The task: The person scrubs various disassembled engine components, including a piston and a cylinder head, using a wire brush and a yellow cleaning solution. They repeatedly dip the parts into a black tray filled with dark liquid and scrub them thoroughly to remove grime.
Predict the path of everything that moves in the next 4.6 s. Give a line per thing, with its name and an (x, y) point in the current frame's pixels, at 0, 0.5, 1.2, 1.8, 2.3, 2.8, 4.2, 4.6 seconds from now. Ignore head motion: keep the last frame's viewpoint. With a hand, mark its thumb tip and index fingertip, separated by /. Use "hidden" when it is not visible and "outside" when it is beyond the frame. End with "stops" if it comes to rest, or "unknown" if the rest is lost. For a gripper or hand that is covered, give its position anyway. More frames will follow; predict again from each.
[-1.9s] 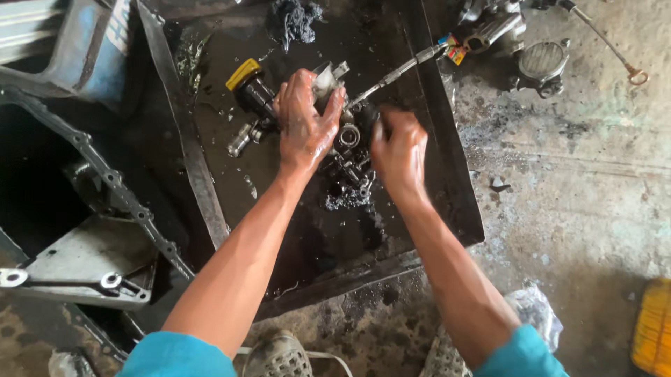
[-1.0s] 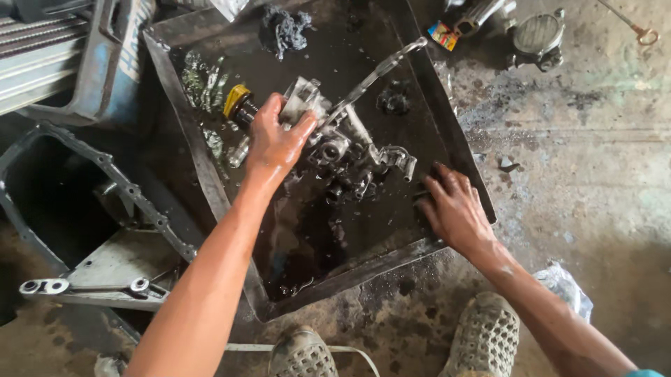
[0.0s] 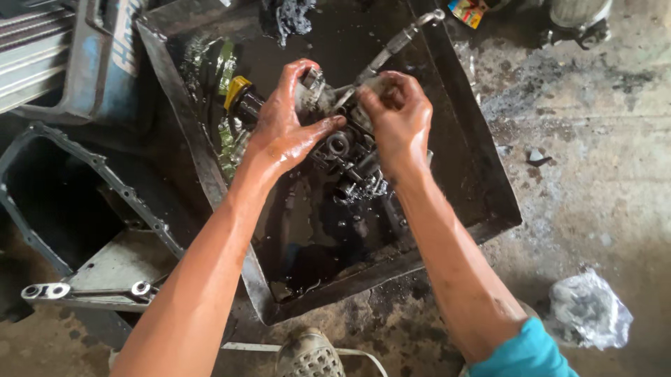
flat metal scraper with a hole: (375, 86) (384, 83) (383, 72) (372, 74) (392, 71) (391, 69) (392, 76) (389, 77)
left hand: (349, 125)/(316, 68) (347, 124)/(313, 68) (348, 126)/(310, 70) (350, 124)/(310, 66) (352, 123)/(313, 70) (354, 123)/(315, 68) (359, 114)/(315, 60) (356, 114)/(316, 59)
right hand: (364, 91)/(379, 76) (387, 78)/(387, 72) (370, 80)/(367, 81) (359, 88)/(358, 82) (379, 73)/(371, 75) (376, 78)/(368, 81) (377, 83)/(378, 87) (372, 84)/(374, 91)

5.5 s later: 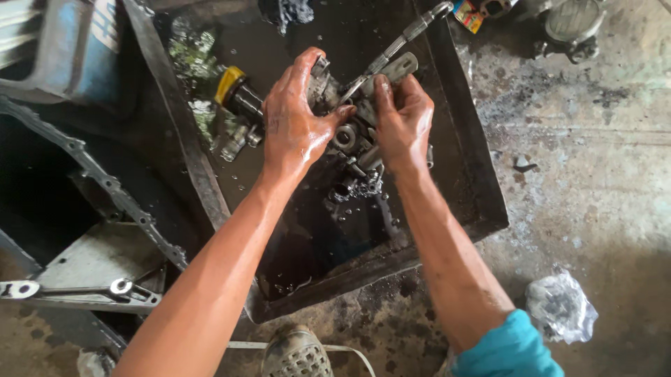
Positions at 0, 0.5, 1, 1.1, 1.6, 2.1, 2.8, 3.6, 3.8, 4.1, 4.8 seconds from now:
flat metal scraper with a hole: (393, 71) (388, 67) (387, 69) (389, 69) (391, 68) (394, 73) (368, 91) (399, 79) (392, 74) (395, 73) (430, 103)
left hand: (357, 112)/(320, 49) (357, 112)/(318, 51) (356, 108)/(320, 47) (357, 107)/(324, 45) (361, 108)/(321, 45) (355, 100)/(317, 36) (350, 102)/(326, 41) (344, 89)/(343, 44) (342, 93)/(341, 48) (349, 94)/(337, 45) (353, 90)/(325, 39)
right hand: (375, 75)/(373, 83) (371, 76)/(371, 81) (369, 77)/(370, 83) (371, 81)/(371, 87) (379, 72)/(372, 75) (383, 79)/(379, 83) (365, 93)/(361, 84) (383, 78)/(380, 89) (379, 80)/(372, 92) (380, 78)/(375, 95) (422, 116)/(420, 112)

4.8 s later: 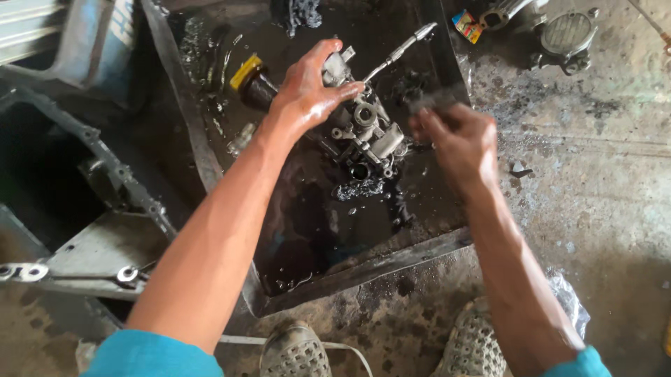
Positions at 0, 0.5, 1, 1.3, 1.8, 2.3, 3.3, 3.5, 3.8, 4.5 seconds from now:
metal oil filter housing with yellow cap: (342, 109) (329, 117) (317, 118) (318, 119) (320, 118) (302, 119) (308, 117) stops
flat metal scraper with a hole: (432, 103) (412, 168) (386, 120) (394, 123) (395, 122) (315, 75) (312, 79) (314, 81) (316, 83) hidden
left hand: (361, 91)/(336, 44) (345, 113)/(306, 50) (334, 174)/(283, 70) (336, 172)/(289, 74) (315, 138)/(279, 74) (284, 107)/(284, 89) (301, 116)/(280, 86) (297, 115)/(278, 87) (299, 119)/(280, 91) (303, 94)/(294, 79)
right hand: (425, 114)/(423, 111) (409, 172)/(421, 145) (381, 128)/(390, 118) (389, 131)/(395, 126) (377, 120)/(379, 119) (316, 73)/(322, 80) (318, 72)/(309, 65) (316, 85)/(310, 77) (319, 73)/(310, 69) (387, 37)/(389, 34)

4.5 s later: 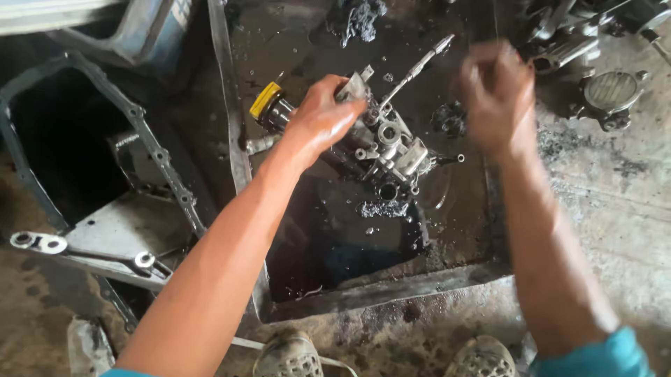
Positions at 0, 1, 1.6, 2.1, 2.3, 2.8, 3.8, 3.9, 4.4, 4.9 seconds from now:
flat metal scraper with a hole: hidden (416, 111) hidden hidden hidden hidden hidden hidden (427, 87) (423, 85)
left hand: (366, 104)/(354, 86) (383, 93)/(363, 85) (381, 98)/(363, 93) (381, 97)/(363, 93) (382, 95)/(363, 91) (382, 98)/(361, 94) (388, 95)/(368, 91) (384, 98)/(363, 95) (398, 125)/(361, 68) (391, 130)/(361, 74)
right hand: (465, 64)/(467, 61) (425, 114)/(418, 103) (411, 120)/(409, 104) (408, 125)/(402, 104) (409, 126)/(403, 105) (414, 120)/(407, 101) (414, 109)/(409, 94) (423, 111)/(423, 101) (423, 89)/(420, 91) (411, 92)/(407, 96)

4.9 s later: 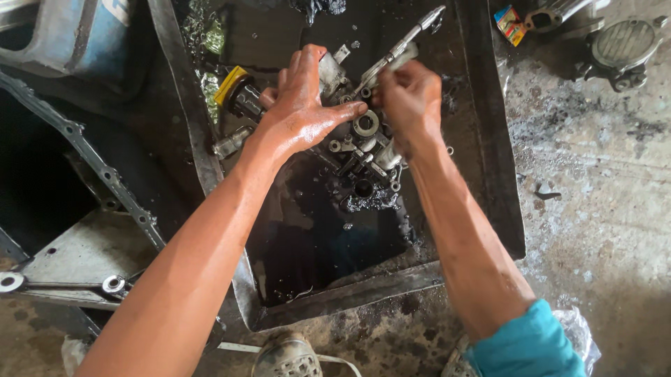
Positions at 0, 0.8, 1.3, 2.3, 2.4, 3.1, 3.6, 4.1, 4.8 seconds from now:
metal oil filter housing with yellow cap: (339, 118) (334, 119) (333, 115) (330, 108) (322, 101) (329, 109) (342, 123) (312, 120) (309, 119)
dark steel wool scrubber: (448, 94) (448, 94) (448, 94) (399, 107) (404, 123) (450, 159) (402, 105) (376, 91) (358, 187)
left hand: (364, 115)/(325, 55) (359, 114)/(322, 55) (361, 114)/(320, 51) (363, 108)/(314, 62) (354, 116)/(310, 58) (358, 124)/(319, 62) (375, 136)/(329, 76) (286, 74)/(287, 97) (280, 123)/(237, 144)
right hand: (383, 69)/(381, 73) (381, 68)/(379, 83) (379, 70)/(376, 74) (399, 116)/(392, 90) (403, 120)/(398, 100) (418, 114)/(419, 92) (400, 37)/(401, 31) (389, 99)/(377, 68) (377, 148)/(383, 137)

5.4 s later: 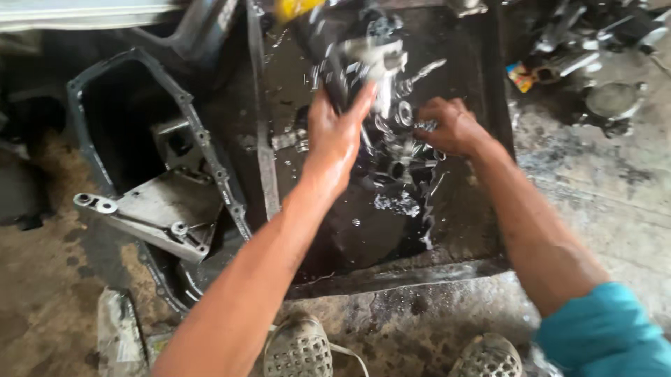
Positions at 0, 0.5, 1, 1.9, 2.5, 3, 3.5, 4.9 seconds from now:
metal oil filter housing with yellow cap: (362, 89) (413, 82) (447, 102) (423, 89) (411, 96) (421, 126) (476, 142) (374, 124)
dark steel wool scrubber: (425, 124) (454, 104) (466, 163) (453, 109) (451, 114) (432, 173) (547, 132) (474, 122)
left hand: (372, 89)/(361, 73) (427, 48)/(421, 59) (461, 118)/(442, 91) (431, 110)/(412, 87) (415, 107)/(401, 88) (438, 107)/(418, 115) (505, 130)/(470, 104) (403, 67)/(387, 60)
right hand: (416, 137)/(414, 118) (452, 136)/(456, 92) (470, 168)/(474, 146) (415, 124)/(444, 99) (461, 122)/(455, 120) (431, 199)/(434, 158) (533, 153)/(528, 112) (470, 138)/(470, 114)

